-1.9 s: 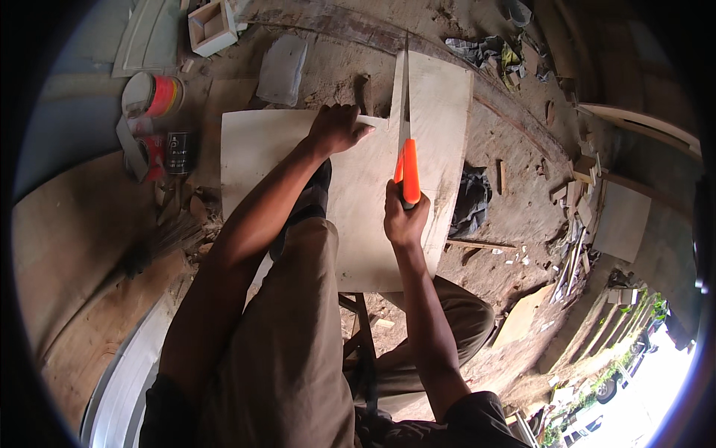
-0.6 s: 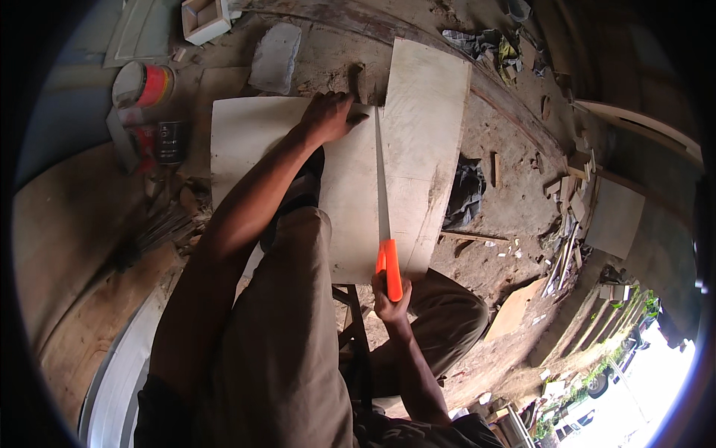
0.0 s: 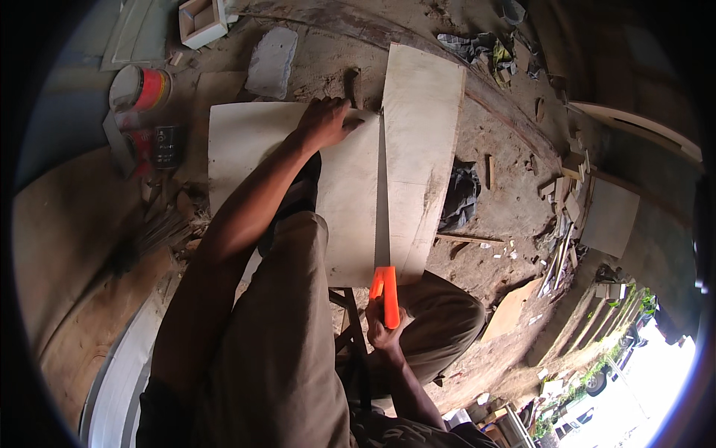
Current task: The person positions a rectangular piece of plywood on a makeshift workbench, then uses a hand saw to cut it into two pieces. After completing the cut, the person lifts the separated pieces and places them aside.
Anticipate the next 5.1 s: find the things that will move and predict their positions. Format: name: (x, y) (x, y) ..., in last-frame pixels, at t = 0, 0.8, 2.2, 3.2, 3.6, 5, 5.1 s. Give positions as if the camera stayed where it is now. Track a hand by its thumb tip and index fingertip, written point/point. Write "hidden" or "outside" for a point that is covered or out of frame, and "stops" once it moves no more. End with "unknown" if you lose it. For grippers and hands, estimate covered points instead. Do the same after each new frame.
hand saw with orange handle: (383, 241) (388, 155) (395, 148) (396, 123) (400, 193) (391, 121) (394, 127)
right hand: (373, 303)/(375, 313) (376, 209)/(380, 226) (395, 179)/(390, 191) (394, 146)/(392, 161) (403, 246)/(399, 251) (378, 144)/(380, 160) (380, 149)/(381, 167)

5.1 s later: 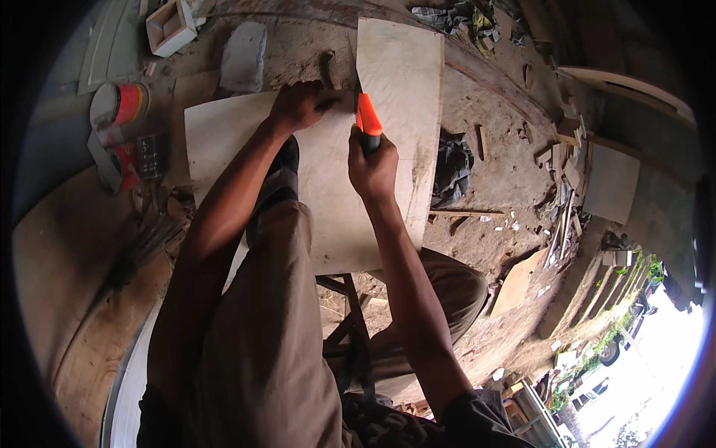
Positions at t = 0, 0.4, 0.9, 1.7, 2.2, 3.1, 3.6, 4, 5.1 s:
hand saw with orange handle: (365, 103) (375, 215) (365, 124) (364, 155) (366, 134) (374, 185) (359, 106) (368, 144) (365, 141)
right hand: (353, 127)/(357, 146) (370, 277)/(370, 276) (359, 164)/(360, 178) (358, 206)/(359, 216) (363, 181)/(363, 196) (376, 236)/(372, 243) (352, 138)/(354, 153) (363, 188)/(366, 205) (360, 181)/(362, 201)

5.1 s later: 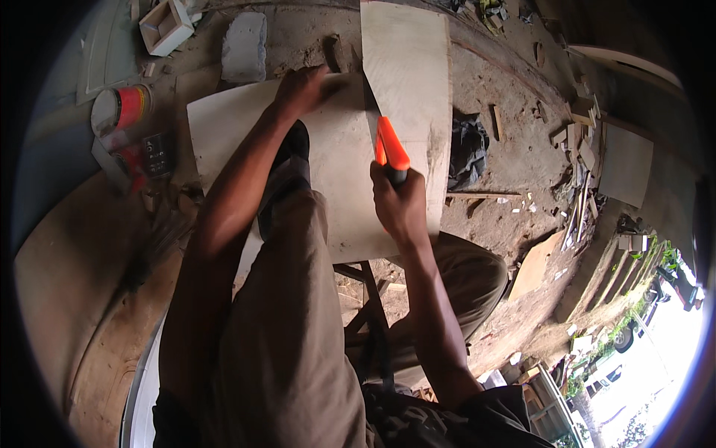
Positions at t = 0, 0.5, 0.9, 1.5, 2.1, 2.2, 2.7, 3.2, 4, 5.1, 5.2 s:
hand saw with orange handle: (381, 125) (380, 169) (398, 148) (380, 114) (382, 148) (379, 103) (389, 209) (377, 93) (383, 151) (379, 92) (382, 99)
right hand: (378, 167)/(380, 187) (372, 224)/(375, 242) (406, 186)/(410, 209) (360, 148)/(374, 170) (377, 195)/(381, 214) (369, 142)/(373, 160) (384, 266)/(390, 284) (367, 113)/(371, 132) (379, 200)/(384, 218) (373, 115)/(377, 134) (373, 134)/(378, 152)

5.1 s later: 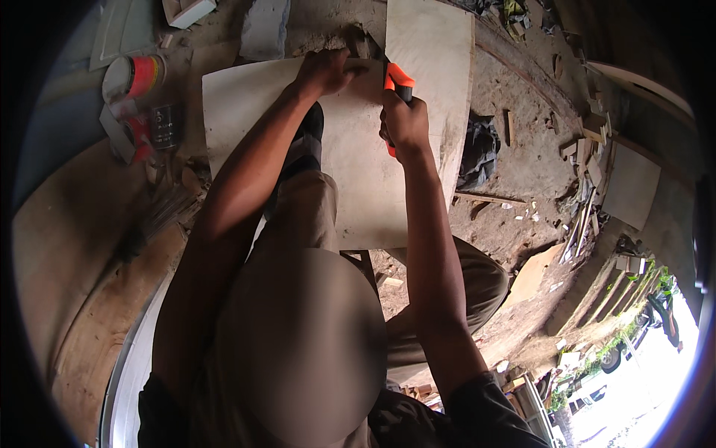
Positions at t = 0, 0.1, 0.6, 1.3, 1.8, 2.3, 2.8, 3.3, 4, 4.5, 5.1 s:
hand saw with orange handle: (393, 78) (395, 85) (400, 209) (396, 190) (391, 89) (401, 229) (390, 78) (401, 229) (385, 176) (393, 116) (391, 232)
right hand: (385, 100)/(388, 119) (383, 120)/(387, 138) (392, 276)/(394, 284) (388, 242)/(393, 258) (382, 130)/(390, 144) (393, 302)/(395, 310) (380, 103)/(384, 121) (394, 303)/(398, 316) (371, 224)/(373, 232) (383, 156)/(387, 175) (380, 300)/(385, 313)

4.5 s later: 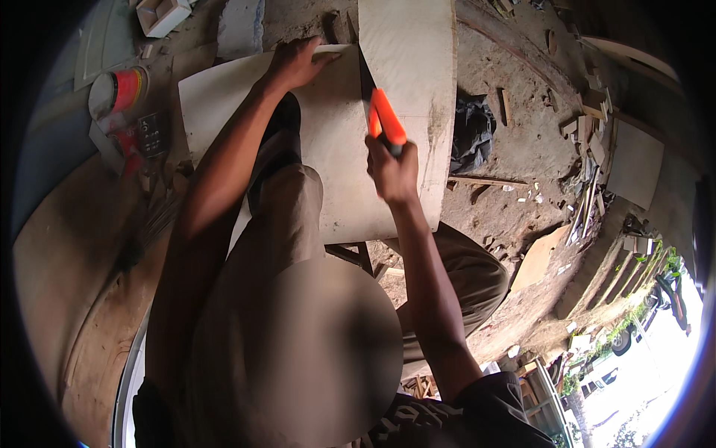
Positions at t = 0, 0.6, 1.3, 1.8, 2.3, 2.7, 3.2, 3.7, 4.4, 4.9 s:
hand saw with orange handle: (377, 103) (383, 225) (375, 133) (333, 232) (389, 235) (401, 233) (403, 205) (397, 180) (381, 161) (375, 139)
left hand: (338, 58)/(318, 47) (343, 58)/(324, 47) (340, 60)/(321, 46) (342, 61)/(321, 48) (341, 59)/(319, 51) (347, 65)/(319, 50) (344, 79)/(324, 49) (342, 79)/(320, 49) (344, 77)/(321, 50) (343, 72)/(322, 42)
right hand: (369, 145)/(374, 165) (374, 297)/(380, 311) (362, 179)/(371, 197) (325, 338)/(329, 322) (391, 329)/(394, 317) (401, 318)/(406, 316) (406, 293)/(411, 295) (395, 235)/(397, 242) (374, 213)/(378, 231) (367, 176)/(370, 193)

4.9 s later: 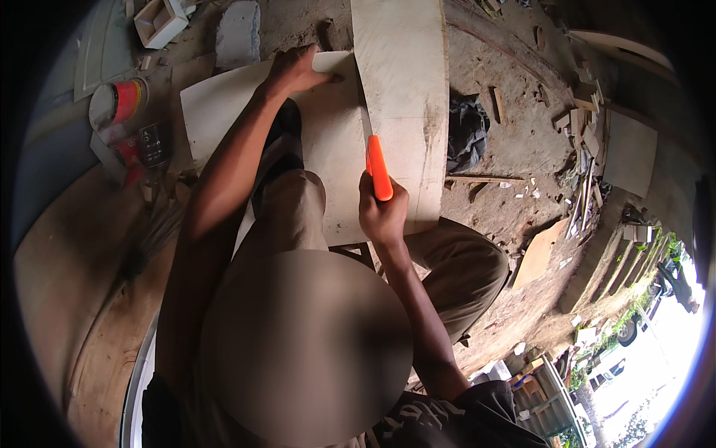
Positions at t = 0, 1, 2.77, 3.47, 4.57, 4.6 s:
hand saw with orange handle: (373, 143) (344, 134) (442, 250) (401, 151) (360, 134) (360, 135)
left hand: (338, 81)/(316, 53) (232, 113)/(232, 79) (365, 91)/(363, 67) (308, 56)/(360, 65) (271, 81)/(307, 70) (271, 82)/(308, 70)
right hand: (367, 179)/(370, 196) (358, 167)/(360, 170) (461, 361)/(447, 371) (458, 272)/(456, 288) (432, 231)/(432, 247) (432, 231)/(432, 247)

